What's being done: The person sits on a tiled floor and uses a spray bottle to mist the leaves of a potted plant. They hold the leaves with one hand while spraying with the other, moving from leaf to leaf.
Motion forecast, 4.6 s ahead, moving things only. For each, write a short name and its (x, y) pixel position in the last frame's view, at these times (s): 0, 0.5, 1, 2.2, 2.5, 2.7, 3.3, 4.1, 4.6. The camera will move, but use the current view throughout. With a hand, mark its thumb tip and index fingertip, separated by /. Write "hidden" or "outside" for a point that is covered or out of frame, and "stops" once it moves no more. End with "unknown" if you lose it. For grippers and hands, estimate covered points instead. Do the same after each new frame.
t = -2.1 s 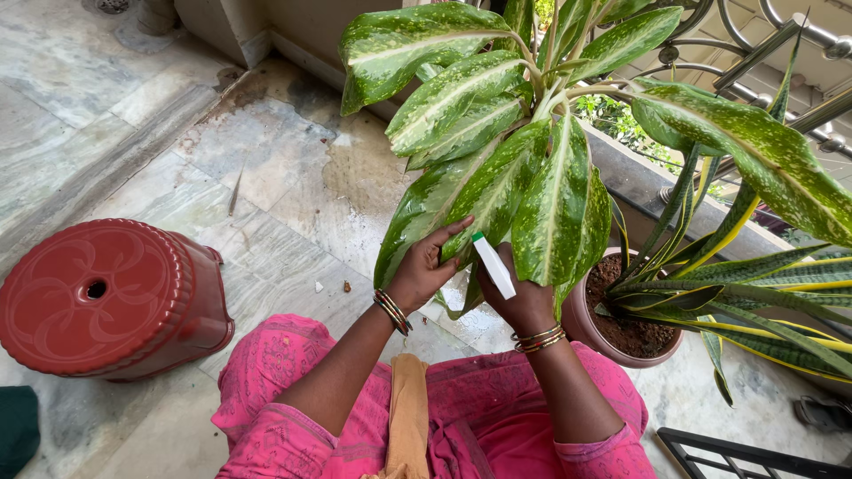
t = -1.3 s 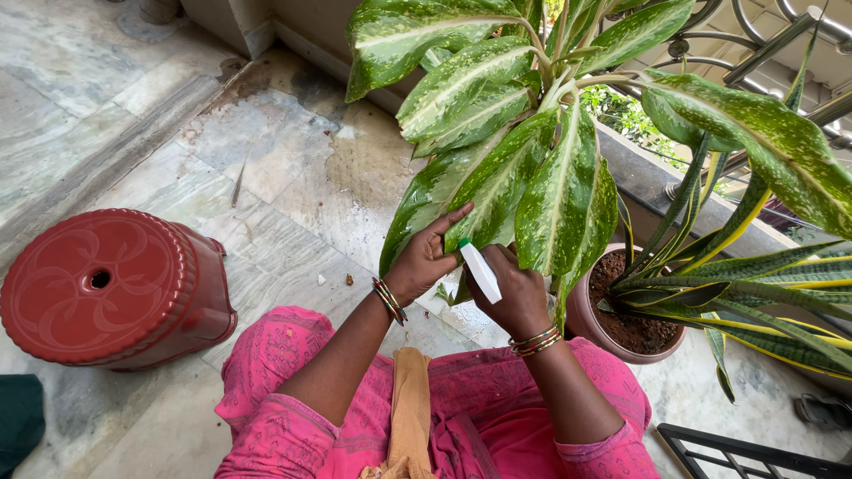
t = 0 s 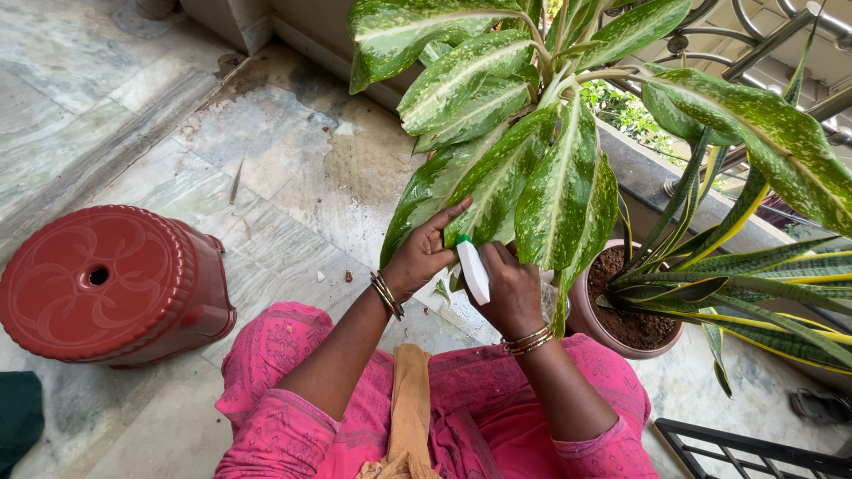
clear spray bottle with white and green trigger head: (474, 271) (485, 265) (492, 264) (526, 252) (550, 253) (547, 251) (539, 249) (502, 260) (498, 268)
left hand: (450, 259)/(464, 198) (450, 258)/(468, 200) (451, 262)/(475, 206) (450, 265)/(475, 212) (452, 263)/(478, 212) (453, 263)/(478, 213) (451, 267)/(479, 215) (452, 265)/(473, 210) (460, 259)/(470, 210)
right hand: (465, 273)/(480, 261) (474, 260)/(489, 256) (480, 260)/(492, 250) (499, 246)/(517, 237) (520, 242)/(535, 236) (519, 241)/(530, 238) (510, 242)/(525, 236) (481, 257)/(496, 242) (472, 268)/(489, 249)

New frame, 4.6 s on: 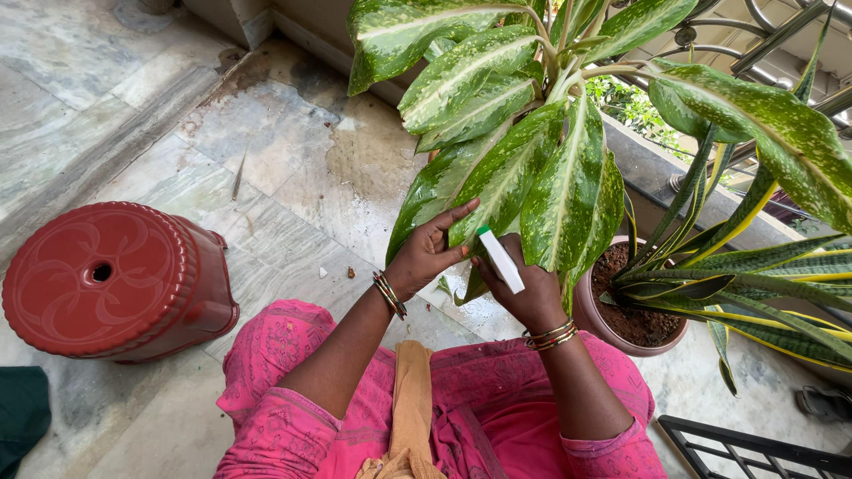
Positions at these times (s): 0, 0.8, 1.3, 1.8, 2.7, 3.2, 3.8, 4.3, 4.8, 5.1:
clear spray bottle with white and green trigger head: (502, 262) (499, 273) (480, 280) (486, 282) (483, 270) (493, 273) (501, 269) (503, 264) (513, 253) (518, 257)
right hand: (476, 262)/(493, 242) (472, 272)/(483, 259) (457, 282)/(471, 270) (464, 282)/(478, 275) (476, 272)/(493, 261) (478, 265)/(497, 263) (481, 259)/(500, 260) (484, 256)/(500, 254) (489, 245)/(506, 242) (487, 254)/(506, 250)

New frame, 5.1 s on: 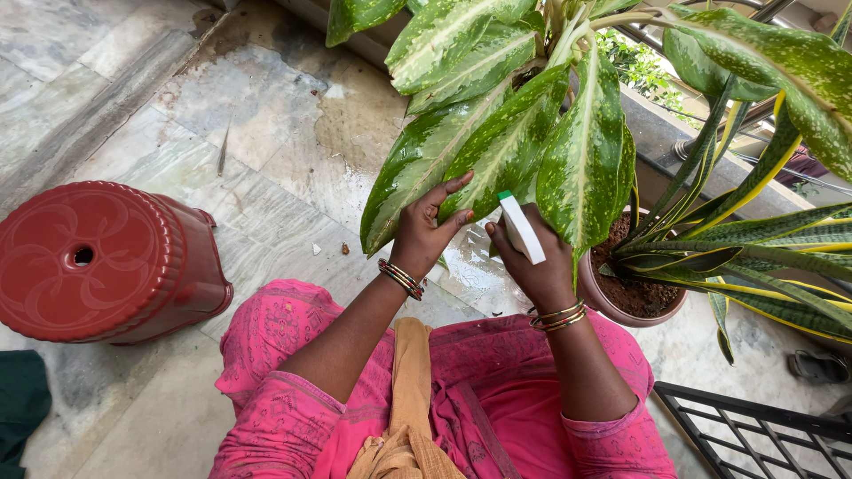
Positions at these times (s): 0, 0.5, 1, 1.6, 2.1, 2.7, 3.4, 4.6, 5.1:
clear spray bottle with white and green trigger head: (522, 230) (542, 221) (542, 215) (556, 215) (545, 219) (519, 224) (513, 225) (501, 231) (500, 232)
right hand: (489, 227)/(509, 223) (509, 213)/(526, 202) (515, 206)/(531, 198) (527, 204)/(551, 192) (513, 212)/(530, 198) (497, 219)/(505, 207) (493, 219)/(501, 203) (487, 223)/(504, 214) (487, 227)/(497, 212)

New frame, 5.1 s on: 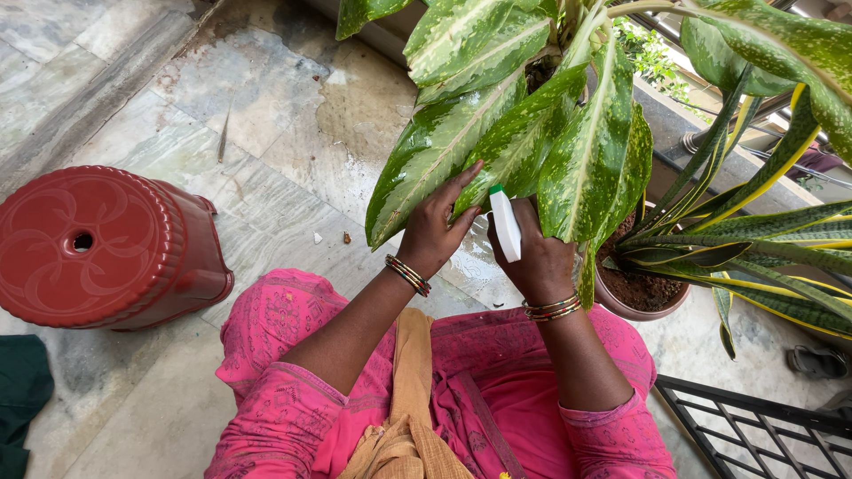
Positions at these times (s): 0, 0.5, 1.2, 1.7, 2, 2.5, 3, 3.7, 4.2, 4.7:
clear spray bottle with white and green trigger head: (506, 226) (506, 227) (502, 227) (500, 229) (502, 231) (518, 225) (530, 224) (527, 226) (518, 228) (509, 233)
left hand: (478, 211)/(478, 160) (478, 210)/(480, 160) (477, 208)/(477, 158) (476, 207)/(477, 158) (476, 208)/(477, 156) (474, 204)/(472, 159) (476, 213)/(493, 173) (480, 217)/(487, 167) stops

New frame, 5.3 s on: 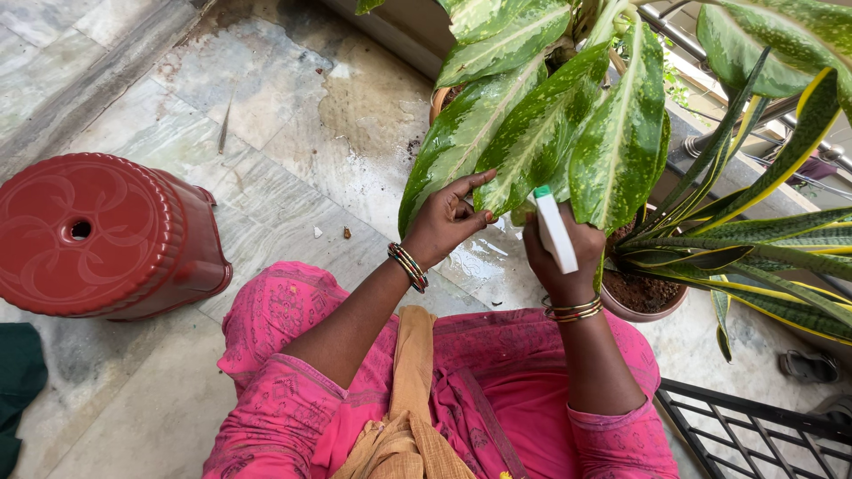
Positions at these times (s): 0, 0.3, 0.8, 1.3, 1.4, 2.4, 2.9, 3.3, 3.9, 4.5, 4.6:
clear spray bottle with white and green trigger head: (554, 234) (601, 246) (614, 268) (492, 275) (478, 278) (534, 227) (569, 217) (561, 229) (599, 251) (542, 263) (540, 261)
left hand: (494, 219)/(494, 170) (489, 220)/(491, 171) (486, 217)/(489, 168) (486, 217)/(489, 170) (486, 213)/(492, 166) (489, 216)/(491, 166) (488, 219)/(490, 168) (491, 217)/(493, 165) (486, 214)/(510, 185) (514, 217)/(502, 189) (511, 210)/(503, 189)
right hand: (529, 216)/(542, 207) (579, 219)/(587, 217) (592, 234)/(602, 232) (463, 279)/(499, 232) (456, 280)/(481, 237) (502, 230)/(535, 212) (538, 207)/(556, 195) (528, 221)/(548, 199) (626, 220)/(653, 178) (590, 206)/(561, 210) (569, 212)/(550, 211)

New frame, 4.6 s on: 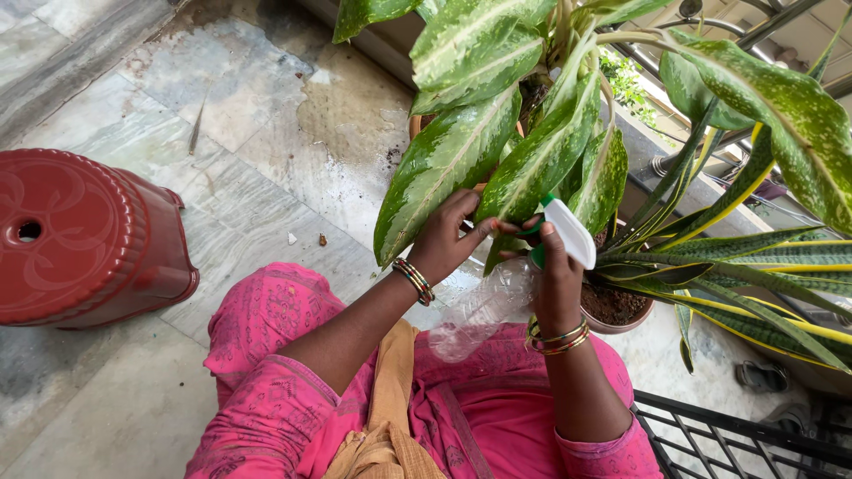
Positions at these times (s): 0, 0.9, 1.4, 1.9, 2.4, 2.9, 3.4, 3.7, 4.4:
clear spray bottle with white and green trigger head: (522, 273) (556, 211) (549, 222) (542, 234) (523, 245) (523, 246) (526, 248) (527, 255) (536, 244)
left hand: (495, 222)/(487, 202) (488, 225)/(472, 220) (489, 224)/(468, 222) (488, 220)/(473, 215) stops
right hand: (550, 226)/(532, 225) (525, 194)/(559, 204) (516, 207)/(547, 216) (511, 223)/(541, 225) (493, 244)/(520, 234) (494, 241)/(516, 238) (499, 237)/(514, 229) (502, 242)/(515, 234) (510, 225)/(533, 225)

